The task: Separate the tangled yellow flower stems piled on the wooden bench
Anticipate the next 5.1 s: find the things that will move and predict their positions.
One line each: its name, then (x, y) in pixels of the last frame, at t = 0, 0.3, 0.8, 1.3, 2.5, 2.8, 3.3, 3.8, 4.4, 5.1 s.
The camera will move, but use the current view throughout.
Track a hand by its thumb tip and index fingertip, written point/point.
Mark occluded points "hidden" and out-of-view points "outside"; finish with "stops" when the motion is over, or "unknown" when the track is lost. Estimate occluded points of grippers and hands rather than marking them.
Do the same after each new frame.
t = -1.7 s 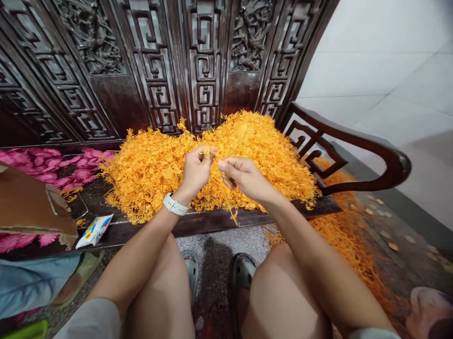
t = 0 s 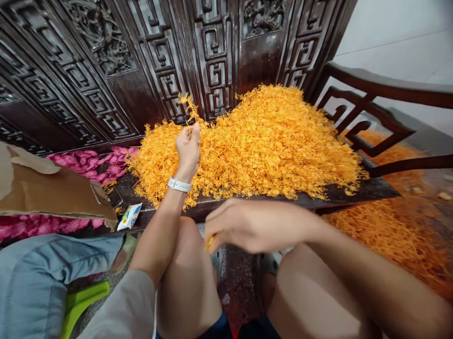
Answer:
yellow flower stem: (190, 109) (203, 115) (246, 151) (261, 152) (224, 144) (238, 148) (229, 140) (222, 130) (278, 90) (265, 87)
left hand: (202, 118)/(202, 135) (218, 131)/(215, 139) (237, 160)/(233, 165) (250, 161)/(238, 171) (207, 119)/(215, 131) (221, 125)/(223, 129) (226, 129)/(228, 132) (220, 127)/(224, 130) (208, 132)/(216, 136) (215, 135)/(220, 137)
right hand: (222, 228)/(225, 243) (265, 109)/(255, 122) (251, 140)/(250, 129) (272, 126)/(271, 130) (245, 142)/(234, 149) (247, 139)/(240, 139) (242, 148)/(239, 152) (241, 147)/(242, 153) (266, 128)/(280, 134) (274, 122)/(270, 131)

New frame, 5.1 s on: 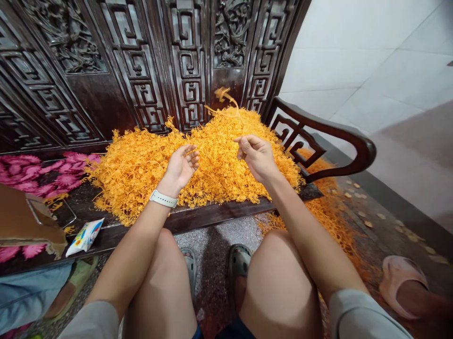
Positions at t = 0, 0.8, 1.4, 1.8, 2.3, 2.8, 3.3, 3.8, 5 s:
yellow flower stem: (232, 109) (257, 65) (404, 26) hidden hidden hidden hidden hidden hidden
yellow flower stem: hidden hidden hidden hidden hidden (182, 158) (187, 164) (199, 155) (222, 153)
left hand: (190, 144)/(195, 146) (198, 136)/(247, 148) (208, 145)/(234, 156) (203, 151)/(204, 153) (189, 165)/(186, 158) (180, 154)/(180, 152) (184, 157)/(184, 152) (191, 158)/(185, 151) (233, 149)/(230, 149)
right hand: (239, 138)/(236, 144) (259, 124)/(243, 132) (318, 108)/(308, 93) (257, 134)/(257, 131) (218, 176)/(218, 177) (203, 184)/(201, 181) (186, 176)/(186, 163) (215, 149)/(218, 141) (218, 159)/(215, 157)

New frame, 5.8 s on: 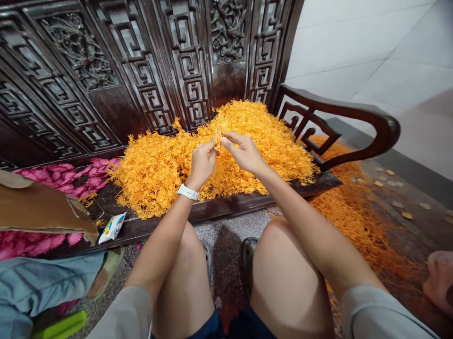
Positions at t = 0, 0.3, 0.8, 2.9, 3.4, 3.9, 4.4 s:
yellow flower stem: (218, 140) (219, 140) (213, 148) (244, 212) hidden hidden hidden
yellow flower stem: hidden hidden hidden (181, 140) (217, 150) (221, 152) (191, 217)
left hand: (212, 149)/(222, 150) (210, 152)/(223, 138) (210, 154)/(213, 152) (185, 142)/(188, 147) (213, 150)/(215, 150) (217, 151)/(216, 155) (194, 138)/(199, 150)
right hand: (219, 139)/(216, 139) (218, 143)/(217, 142) (215, 148)/(222, 154) (240, 197)/(232, 208) (214, 154)/(219, 142) (218, 153)/(223, 155) (201, 207)/(201, 214)

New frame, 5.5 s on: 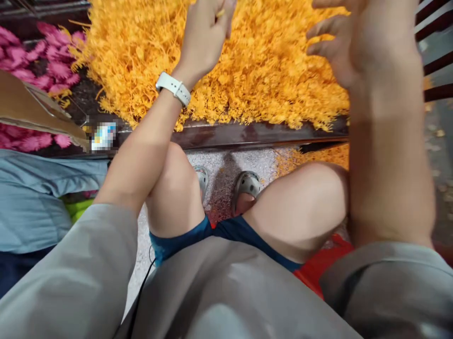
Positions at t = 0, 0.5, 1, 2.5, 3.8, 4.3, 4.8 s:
yellow flower stem: (222, 13) (233, 23) (242, 30) (289, 28) hidden hidden hidden
tangled yellow flower sprig: hidden hidden hidden hidden (248, 28) (256, 69) (255, 79)
left hand: outside/(220, 39) (224, 16)/(215, 39) (241, 36)/(244, 40) (281, 52)/(275, 47) outside/(223, 34) outside/(266, 41) outside/(287, 18)
right hand: outside/(343, 35) (216, 179)/(215, 176) (204, 187)/(206, 184) outside (277, 77)/(282, 7) (277, 51)/(275, 37) (299, 8)/(292, 26)

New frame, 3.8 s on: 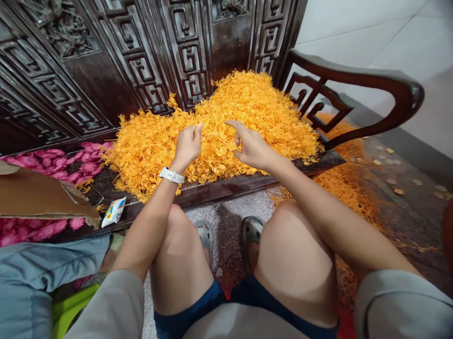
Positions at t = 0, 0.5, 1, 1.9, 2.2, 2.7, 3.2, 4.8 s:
tangled yellow flower sprig: (209, 137) (218, 154) (218, 161) (225, 156) (223, 156) (226, 157) (228, 156) (234, 152)
left hand: (205, 121)/(196, 140) (215, 123)/(219, 141) (200, 109)/(226, 134) (242, 135)/(235, 144) (247, 147)/(233, 151) (244, 142)/(229, 151) (235, 137)/(231, 142) (240, 139)/(232, 144)
right hand: (233, 154)/(223, 128) (227, 145)/(224, 138) (228, 134)/(230, 135) (233, 131)/(234, 132) (232, 136)/(228, 136) (231, 133)/(235, 142) (224, 133)/(229, 133) (240, 119)/(232, 137)

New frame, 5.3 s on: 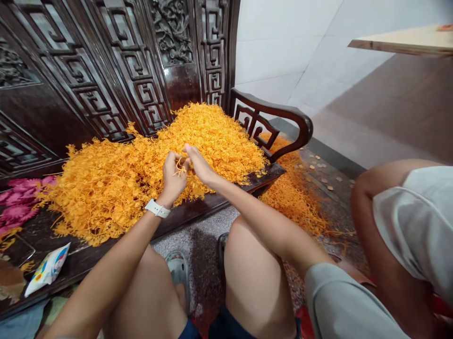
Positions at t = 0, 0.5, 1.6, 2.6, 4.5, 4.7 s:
tangled yellow flower sprig: (185, 172) (191, 178) (185, 185) (190, 172) (177, 165) (173, 164)
left hand: (189, 161)/(183, 163) (194, 157)/(186, 161) (177, 161)/(168, 164) (180, 144)/(181, 157) (158, 140)/(161, 141) (161, 141)/(163, 142)
right hand: (186, 143)/(182, 155) (186, 144)/(196, 159) (167, 144)/(172, 159) (193, 124)/(202, 147) (194, 131)/(193, 140) (182, 133)/(182, 146)

